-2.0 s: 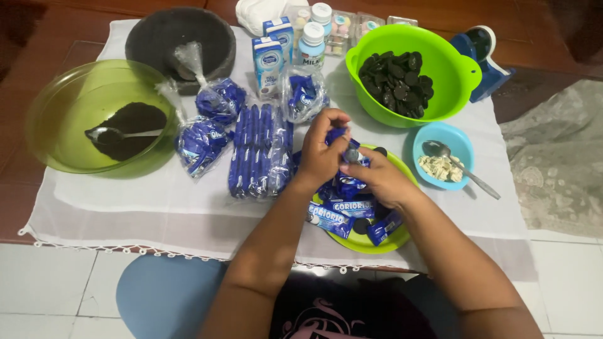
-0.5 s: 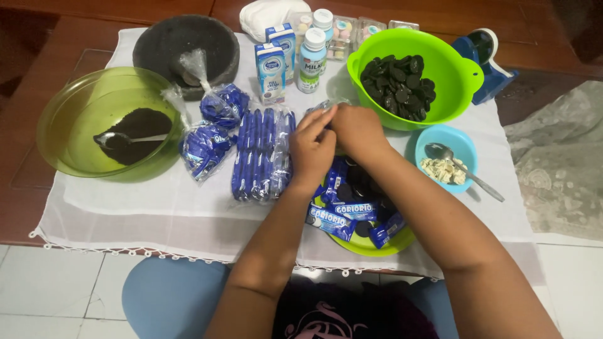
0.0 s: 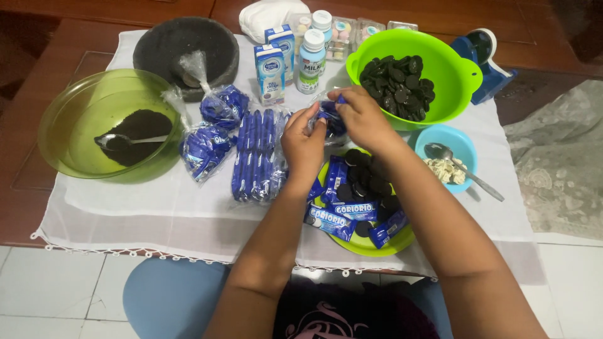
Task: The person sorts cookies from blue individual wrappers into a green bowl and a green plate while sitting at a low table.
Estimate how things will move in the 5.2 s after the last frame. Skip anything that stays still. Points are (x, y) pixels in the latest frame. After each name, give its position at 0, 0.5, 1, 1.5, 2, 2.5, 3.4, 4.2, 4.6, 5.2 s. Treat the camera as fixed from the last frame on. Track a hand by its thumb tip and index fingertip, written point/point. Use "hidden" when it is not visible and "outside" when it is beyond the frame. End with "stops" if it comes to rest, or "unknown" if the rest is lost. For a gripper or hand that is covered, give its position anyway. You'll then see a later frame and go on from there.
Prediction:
clear plastic bag of wrappers: (328, 121) (326, 121) (324, 115) (323, 111) (312, 114) (324, 92) (309, 113) stops
blue cookie packet: (354, 212) (354, 212) (354, 212) (354, 212) (354, 212) (354, 212) (348, 208) (368, 195) (385, 159) (383, 155)
left hand: (324, 123)/(318, 103) (322, 124)/(319, 102) (310, 127)/(312, 98) (308, 119)/(301, 90) (299, 117)/(290, 91) (297, 113)/(273, 93) (326, 123)/(310, 103) (360, 142)/(369, 136) (372, 150)/(372, 144) (359, 143)/(361, 136)
right hand: (338, 106)/(330, 98) (326, 110)/(332, 100) (325, 135)/(313, 131) (328, 137)/(322, 129) (322, 134)/(317, 114) (333, 92)/(334, 94) (364, 216)/(361, 193) (381, 205)/(388, 193) (400, 170)/(404, 173) (396, 173)/(400, 160)

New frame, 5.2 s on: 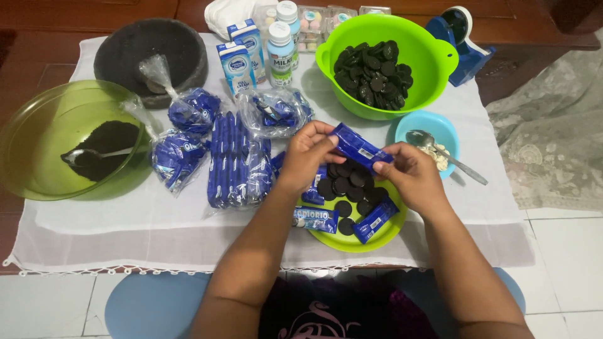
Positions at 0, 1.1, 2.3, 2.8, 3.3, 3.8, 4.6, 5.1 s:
blue cookie packet: (360, 149) (328, 170) (338, 174) (351, 181) (350, 170) (333, 155) (324, 153) (327, 152)
blue cookie packet: (375, 220) (375, 220) (375, 220) (375, 220) (375, 220) (375, 221) (342, 160) (342, 164)
left hand: (335, 139)/(336, 131) (324, 131)/(329, 134) (329, 144)/(333, 146) (340, 149)/(338, 157) (344, 149)/(339, 147) (331, 137)/(338, 130) (341, 139)/(342, 134) (340, 141)/(342, 141)
right hand: (375, 166)/(378, 153) (340, 169)/(334, 164) (333, 211)/(337, 186) (357, 194)/(363, 185) (368, 193)/(378, 177) (391, 207)/(393, 196) (351, 143)/(348, 132) (350, 140)/(347, 143)

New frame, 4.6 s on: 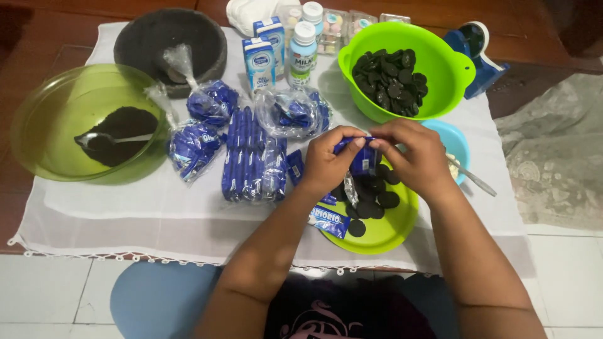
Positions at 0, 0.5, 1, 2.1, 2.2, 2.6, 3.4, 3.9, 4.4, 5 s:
blue cookie packet: (364, 158) (362, 163) (341, 171) (369, 180) (370, 182) (386, 181) (305, 153) (309, 157) hidden hidden
blue cookie packet: (328, 199) (328, 199) (328, 199) (328, 199) (328, 199) (328, 199) (328, 199) (351, 181) (374, 163) (364, 162)
left hand: (363, 138)/(364, 133) (361, 140)/(363, 140) (337, 126)/(341, 127) (359, 155)/(359, 155) (361, 158)/(361, 158) (379, 157)/(372, 148) (300, 111)/(304, 97) (319, 131)/(315, 102) (376, 163)/(370, 132) (364, 139)/(363, 143)
right hand: (372, 142)/(371, 131) (371, 139)/(368, 143) (364, 223)/(358, 221) (374, 203)/(375, 194) (374, 203)/(379, 195) (391, 200)/(399, 194) (351, 147)/(352, 144) (331, 152)/(331, 151) (377, 139)/(375, 134) (369, 146)/(369, 140)

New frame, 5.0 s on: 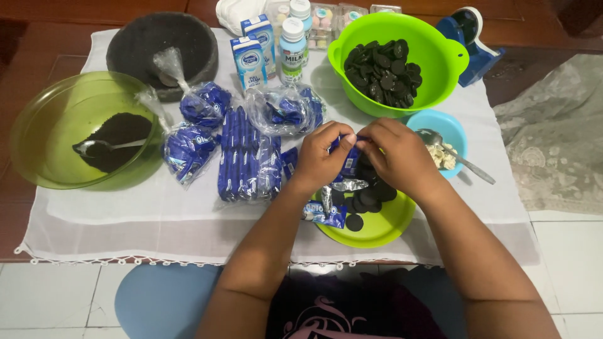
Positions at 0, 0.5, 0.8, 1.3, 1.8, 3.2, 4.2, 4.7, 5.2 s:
blue cookie packet: (352, 158) (344, 173) (330, 157) (340, 168) (351, 173) (332, 156) (300, 151) hidden hidden
blue cookie packet: (289, 162) (289, 162) (289, 162) (289, 162) (289, 162) hidden (339, 152) (359, 174) (357, 163)
left hand: (355, 134)/(355, 139) (344, 131)/(347, 139) (329, 125)/(334, 130) (336, 130)/(338, 135) (351, 142)/(354, 140) (329, 132)/(319, 116) (318, 126)/(310, 103) (363, 165)/(358, 158) (365, 145)/(365, 125)
right hand: (361, 141)/(361, 136) (355, 153)/(352, 151) (355, 221)/(349, 219) (397, 190)/(396, 185) (364, 195)/(356, 187) (368, 198)/(381, 165) (372, 138)/(373, 134) (368, 141)/(364, 136) (371, 144)/(371, 134)

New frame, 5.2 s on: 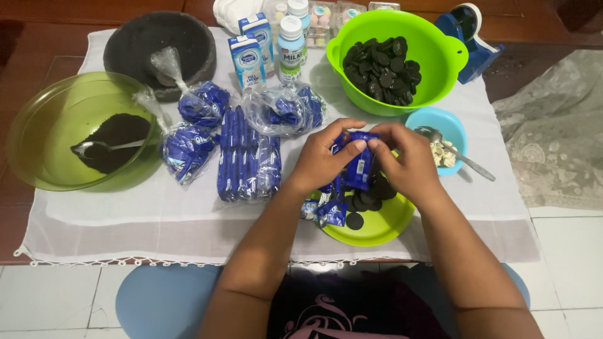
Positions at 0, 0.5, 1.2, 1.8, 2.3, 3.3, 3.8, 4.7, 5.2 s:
clear plastic bag of wrappers: (284, 110) (284, 110) (284, 110) (284, 110) (284, 110) (284, 110) (284, 110) (301, 108) (298, 107)
blue cookie packet: (357, 161) (356, 165) (340, 161) (347, 172) (361, 171) (354, 161) (328, 146) (322, 82) (290, 94)
left hand: (365, 143)/(364, 123) (357, 140)/(359, 147) (328, 126)/(332, 129) (340, 139)/(344, 141) (349, 146)/(349, 152) (338, 139)/(337, 133) (311, 128)/(308, 124) (305, 122)/(301, 95) (318, 127)/(310, 117)
right hand: (370, 142)/(371, 132) (366, 143)/(366, 147) (375, 242)/(363, 235) (357, 199)/(368, 176) (373, 187)/(373, 178) (377, 173)/(375, 170) (330, 155)/(329, 128) (334, 99)/(338, 72) (316, 128)/(302, 111)

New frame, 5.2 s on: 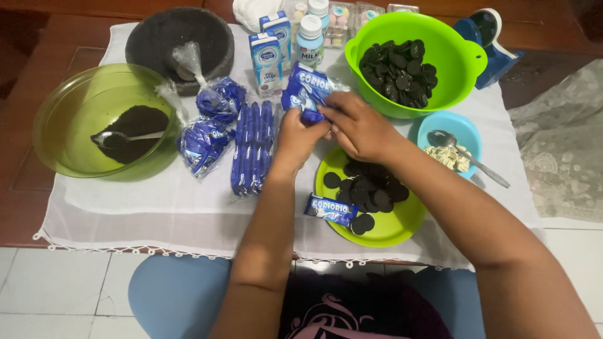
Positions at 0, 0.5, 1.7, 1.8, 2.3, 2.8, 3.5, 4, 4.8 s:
clear plastic bag of wrappers: (318, 105) (327, 97) (319, 107) stops
blue cookie packet: (309, 92) (327, 103) hidden hidden hidden hidden hidden hidden hidden
blue cookie packet: (332, 210) (332, 210) (327, 206) (335, 192) (390, 168) (385, 162) (395, 167) (387, 169) (352, 185)
left hand: (335, 127)/(328, 116) (327, 130)/(327, 88) (299, 109)/(290, 101) (302, 103)/(292, 98) (384, 154)/(382, 142) (396, 168)/(393, 158) (399, 159)/(402, 156) (387, 145)/(387, 151) (350, 133)/(348, 135)
right hand: (334, 127)/(321, 110) (335, 135)/(341, 133) (328, 219)/(331, 201) (339, 206)/(337, 190) (389, 172)/(383, 162) (397, 166)/(398, 151) (402, 162)/(403, 159) (387, 177)/(385, 178) (394, 213)/(393, 213)

